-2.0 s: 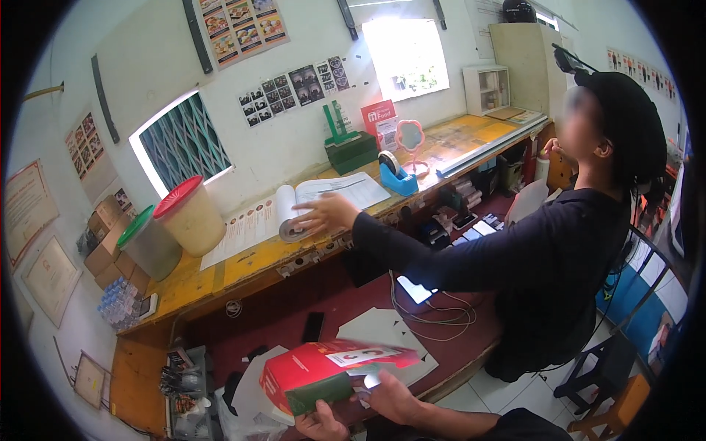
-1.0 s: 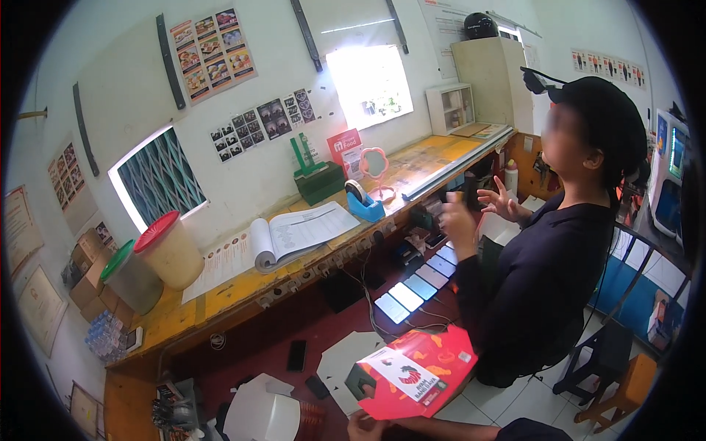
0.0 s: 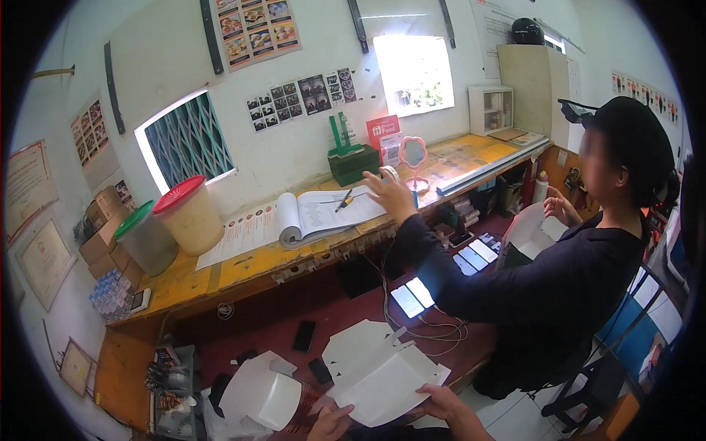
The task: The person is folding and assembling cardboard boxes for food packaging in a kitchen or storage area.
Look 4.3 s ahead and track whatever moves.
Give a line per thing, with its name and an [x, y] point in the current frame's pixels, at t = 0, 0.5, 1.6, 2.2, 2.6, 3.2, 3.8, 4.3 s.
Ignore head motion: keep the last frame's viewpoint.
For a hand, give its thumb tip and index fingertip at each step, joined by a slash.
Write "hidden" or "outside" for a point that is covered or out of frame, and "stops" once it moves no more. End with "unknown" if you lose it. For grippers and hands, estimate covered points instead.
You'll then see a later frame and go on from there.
red and green food box: [384, 380] [363, 383] [399, 372] [391, 372] [368, 384] [300, 403] [247, 392] [245, 393]
stack of nested folded boxes: [270, 397] [270, 397] [270, 397] [270, 397] [270, 397] [270, 397] [297, 413] [294, 408]
left hand: [345, 407]/[344, 396] [358, 385]/[354, 372] [386, 389]/[374, 377] [368, 391]/[369, 390] [366, 392]/[364, 391] [382, 411]/[372, 400] [280, 440]/[278, 436] [294, 438]/[290, 436]
right hand: [420, 387]/[418, 373] [395, 403]/[394, 377] [398, 389]/[395, 391] [393, 389]/[393, 392] [386, 395]/[387, 396] [362, 387]/[369, 360] [274, 372]/[274, 369] [293, 428]/[291, 421]

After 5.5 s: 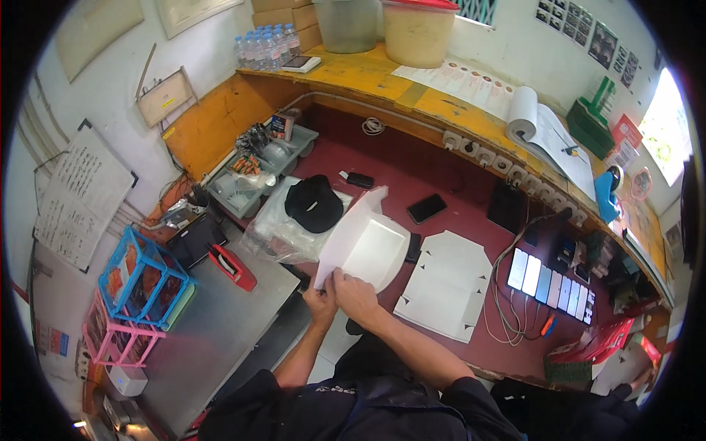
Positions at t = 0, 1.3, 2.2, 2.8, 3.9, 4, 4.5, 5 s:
red and green food box: [364, 245] [364, 233] stops
red and green food box: [446, 286] [446, 286] [458, 283] [448, 377] [531, 342] [532, 351] [486, 323] [473, 312]
stack of nested folded boxes: [370, 270] [362, 270] [384, 284] stops
left hand: [329, 275]/[328, 271] [328, 263]/[322, 253] [418, 317]/[422, 302] [422, 371]/[431, 372] [460, 402]/[472, 396] [458, 385]/[466, 379] [463, 331]/[464, 303] [460, 338]/[459, 319]
right hand: [335, 284]/[341, 280] [398, 261]/[403, 249] [465, 333]/[465, 327] [453, 375]/[462, 378] [527, 383]/[530, 374] [505, 372]/[513, 355] [468, 361]/[473, 345] [455, 343]/[459, 344]

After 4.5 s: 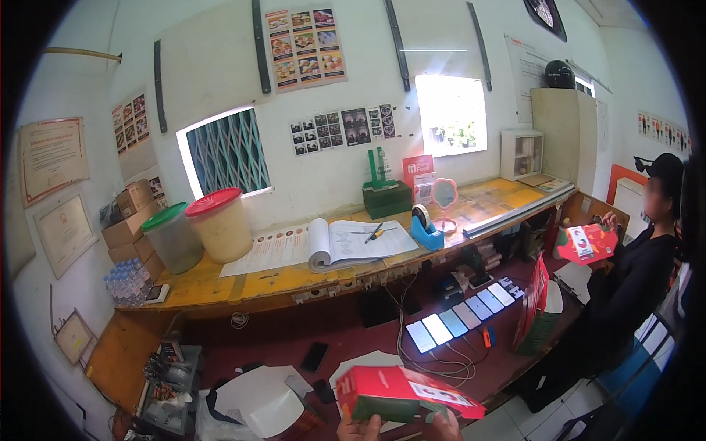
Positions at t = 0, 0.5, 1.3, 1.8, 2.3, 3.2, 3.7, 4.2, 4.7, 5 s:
red and green food box: [399, 396] [385, 397] [392, 393] [387, 390] [362, 409] [382, 400] [400, 389] [398, 396] [360, 411] [387, 398]
left hand: [376, 415]/[360, 399] [386, 419]/[378, 410] [375, 424]/[367, 417] [377, 424]/[365, 413] [357, 402]/[358, 394] [383, 419]/[375, 410] [362, 411]/[365, 413] [372, 404]/[381, 403] outside/[371, 425] outside/[256, 422]
right hand: [416, 425]/[411, 414] [393, 424]/[398, 422] [400, 418]/[408, 403] [422, 417]/[430, 398] [401, 424]/[410, 403] [389, 417]/[390, 416] [405, 406]/[406, 402] [383, 415]/[383, 412] [400, 416]/[416, 391] [411, 409]/[417, 408]

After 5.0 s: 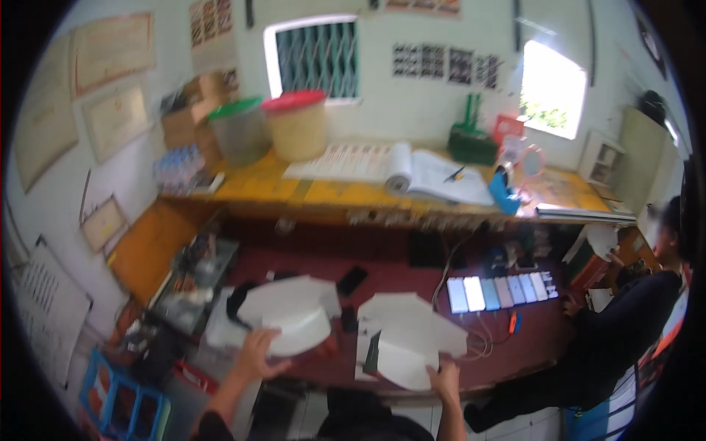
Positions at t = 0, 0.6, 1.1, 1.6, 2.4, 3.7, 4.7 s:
red and green food box: [410, 347] [278, 316] [291, 318] [291, 321] [302, 327] [300, 317] [300, 317]
red and green food box: [383, 309] [383, 309] [383, 309] [383, 309] [383, 309] [383, 309] [400, 334]
left hand: [290, 365]/[279, 336] [293, 375]/[296, 367] [298, 372]/[298, 369] [300, 374]/[300, 369] [288, 361]/[285, 355] [309, 387]/[307, 383] [372, 394]/[371, 383]
right hand: [429, 367]/[434, 368] [314, 306]/[317, 301] [322, 298]/[322, 295] [307, 366]/[310, 361] [293, 362]/[297, 358] [390, 386]/[384, 354] [390, 369]/[386, 361]

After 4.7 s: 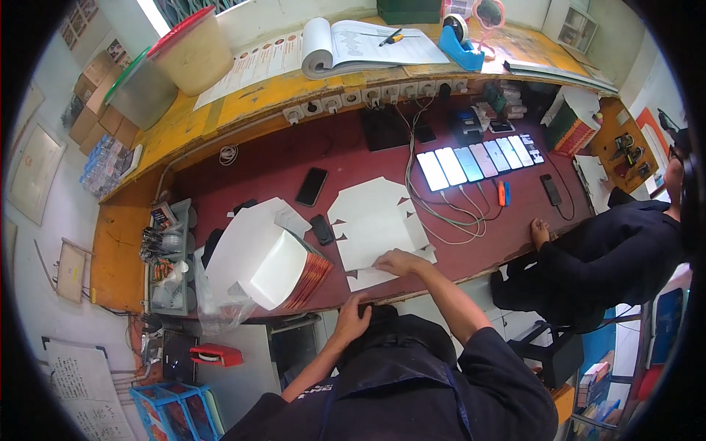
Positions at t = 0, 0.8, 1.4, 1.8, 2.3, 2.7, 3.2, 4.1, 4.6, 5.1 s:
red and green food box: [378, 232] [419, 300] [425, 315] [410, 288] [425, 258] [418, 246] [434, 261] [404, 229] [386, 256] [407, 254]
left hand: [371, 307]/[366, 294] [388, 311]/[398, 299] [392, 326]/[394, 318] [406, 314]/[410, 301] [375, 274]/[376, 253] [356, 271]/[358, 252] [397, 291]/[396, 271] [380, 270]/[373, 254] [385, 264]/[382, 241] [392, 277]/[377, 248]
right hand: [381, 272]/[375, 263] [437, 307]/[449, 294] [414, 330]/[421, 320] [427, 307]/[431, 290] [411, 292]/[410, 268] [414, 285]/[417, 269] [398, 282]/[402, 262] [430, 288]/[453, 258] [432, 284]/[439, 263] [440, 291]/[442, 286]

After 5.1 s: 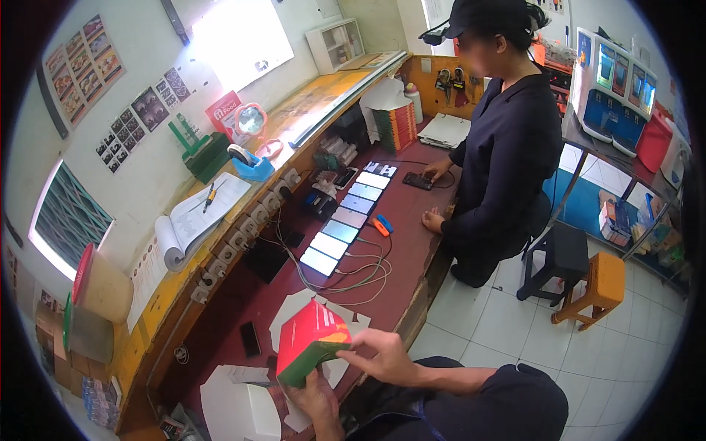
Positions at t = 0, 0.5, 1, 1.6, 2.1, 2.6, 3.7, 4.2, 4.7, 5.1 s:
red and green food box: [240, 406] [240, 406] [240, 406] [240, 406] [240, 406] [229, 425] hidden hidden hidden hidden
red and green food box: [313, 345] [321, 350] [336, 334] [317, 362] [320, 399] [248, 362] [238, 414] [245, 416] [254, 406] [251, 414]
stack of nested folded boxes: [282, 410] [282, 410] [282, 410] [282, 410] [282, 410] [278, 426] [262, 412] [259, 422] [264, 415] [274, 421]
left hand: [314, 367]/[290, 356] [305, 392]/[304, 360] [311, 368]/[311, 358] [305, 365]/[311, 360] [348, 387]/[333, 376] outside [296, 440]/[291, 440] outside outside outside
right hand: [345, 353]/[345, 349] [342, 354]/[336, 353] [345, 361]/[342, 353] [342, 397]/[337, 387] [341, 382]/[330, 359] [276, 360]/[276, 353] [289, 435]/[284, 428] [291, 434]/[290, 423] [277, 434]/[273, 428] [251, 408]/[246, 400]

